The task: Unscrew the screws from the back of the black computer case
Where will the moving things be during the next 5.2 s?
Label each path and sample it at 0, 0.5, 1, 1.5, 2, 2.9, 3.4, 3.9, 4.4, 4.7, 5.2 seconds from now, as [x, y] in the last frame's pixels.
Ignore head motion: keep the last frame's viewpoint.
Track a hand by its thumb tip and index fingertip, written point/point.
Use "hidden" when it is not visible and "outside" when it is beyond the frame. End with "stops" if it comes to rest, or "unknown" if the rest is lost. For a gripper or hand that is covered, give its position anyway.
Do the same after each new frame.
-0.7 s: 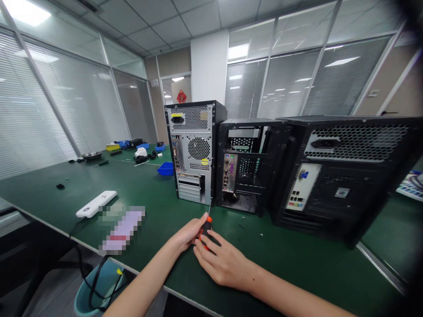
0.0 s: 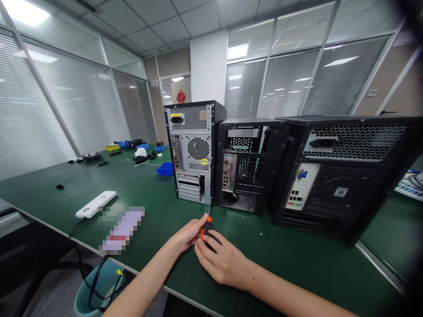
left hand: [209, 213]/[205, 230] [208, 213]/[207, 228] [208, 214]/[211, 226] [209, 217]/[213, 225] [209, 217]/[211, 225] [209, 216]/[211, 224] [209, 215]/[209, 224] [209, 214]/[208, 225] [208, 213]/[208, 225] [209, 213]/[207, 225] [210, 213]/[204, 226]
right hand: [204, 259]/[196, 249] [204, 256]/[198, 247] [207, 252]/[201, 246] [207, 248]/[205, 248] [208, 247]/[202, 242] [208, 250]/[200, 242] [208, 251]/[199, 241] [207, 253]/[196, 241] [205, 256]/[195, 244] stops

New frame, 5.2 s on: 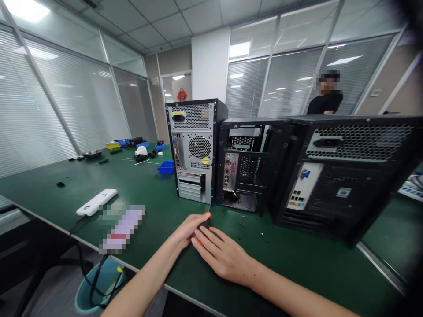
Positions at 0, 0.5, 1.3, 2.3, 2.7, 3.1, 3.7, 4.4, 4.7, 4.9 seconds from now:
left hand: [211, 213]/[205, 225] [212, 214]/[205, 225] [209, 215]/[213, 218] unknown
right hand: [206, 255]/[193, 242] [207, 254]/[197, 243] [214, 243]/[204, 234] [210, 246]/[204, 239] [210, 247]/[206, 242] [208, 243]/[209, 247] stops

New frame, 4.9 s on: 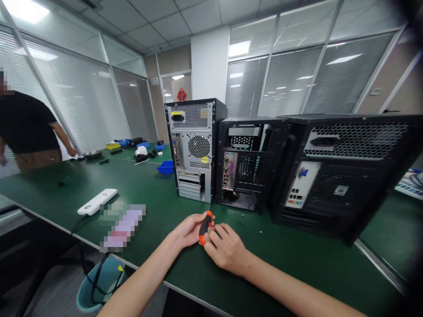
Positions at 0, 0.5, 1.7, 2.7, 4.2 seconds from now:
orange and black screwdriver: [207, 220] [206, 220] [207, 221] [206, 223] [268, 227]
right hand: [208, 240]/[207, 242] [202, 254]/[190, 245] [204, 247]/[196, 243] [203, 249]/[196, 244] [277, 224]/[279, 225]

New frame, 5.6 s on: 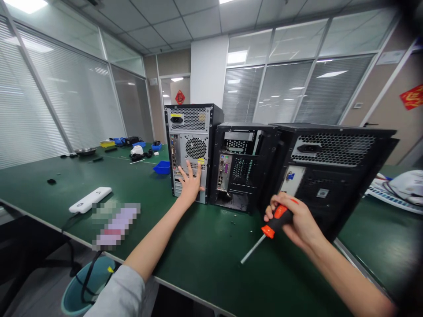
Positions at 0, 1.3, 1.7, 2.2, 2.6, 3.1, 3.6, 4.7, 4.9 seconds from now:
orange and black screwdriver: [272, 226] [247, 203] [246, 202] [247, 202] [248, 202] [249, 203] hidden hidden hidden
computer case with silver rear panel: [190, 154] [193, 151] [195, 149] [196, 147] stops
left hand: [203, 189]/[200, 164] [205, 184]/[203, 161] [205, 176]/[204, 157] [207, 174]/[204, 155] [207, 171]/[204, 153] [207, 171]/[205, 152] [204, 170]/[204, 154] [233, 236]/[231, 237] [226, 224]/[226, 226]
right hand: [273, 196]/[279, 204] [216, 191]/[210, 186] [217, 190]/[210, 185] [218, 190]/[212, 185] [219, 191]/[213, 185] [220, 191]/[213, 186] [222, 191]/[215, 186] [226, 194]/[216, 188] [224, 195]/[215, 189]

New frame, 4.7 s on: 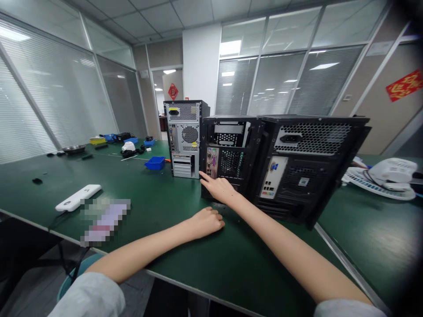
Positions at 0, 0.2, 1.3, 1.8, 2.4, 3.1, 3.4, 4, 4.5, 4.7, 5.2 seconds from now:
orange and black screwdriver: hidden hidden hidden [246, 176] [232, 153] [221, 159] [224, 161] [229, 157] [228, 157] [228, 158] [234, 152]
left hand: [218, 226]/[216, 227] [211, 215]/[212, 217] [198, 153]/[195, 153] [194, 153]/[194, 155] [193, 153]/[194, 156] [194, 153]/[194, 156] [193, 153]/[193, 157] [200, 157]/[198, 158] [197, 157]/[197, 159] [198, 157]/[198, 159] [188, 150]/[193, 147]
right hand: [212, 186]/[203, 181] [211, 187]/[202, 181] [211, 175]/[212, 178] [265, 148]/[261, 159] [240, 150]/[259, 158] [227, 157]/[241, 161] [225, 165]/[230, 159] [243, 156]/[234, 155] [241, 156]/[233, 155] [236, 159]/[235, 156] [241, 156]/[243, 148]

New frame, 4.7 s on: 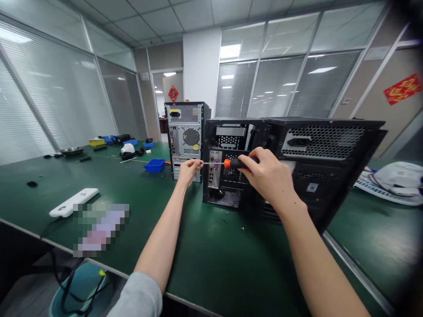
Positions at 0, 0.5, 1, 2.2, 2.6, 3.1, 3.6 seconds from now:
orange and black screwdriver: [233, 163] [241, 157] [255, 146] [199, 160] [193, 165] [196, 163] [197, 162]
left hand: [200, 161]/[201, 163] [190, 153]/[195, 150] [207, 156]/[205, 143] [208, 173]/[202, 157] [211, 187]/[194, 164] [211, 182]/[199, 161] [214, 182]/[200, 160]
right hand: [243, 164]/[241, 161] [249, 161]/[250, 152] [260, 155]/[272, 145] [188, 177]/[175, 182] [181, 181]/[174, 184] [186, 178]/[177, 182] [187, 177]/[181, 180]

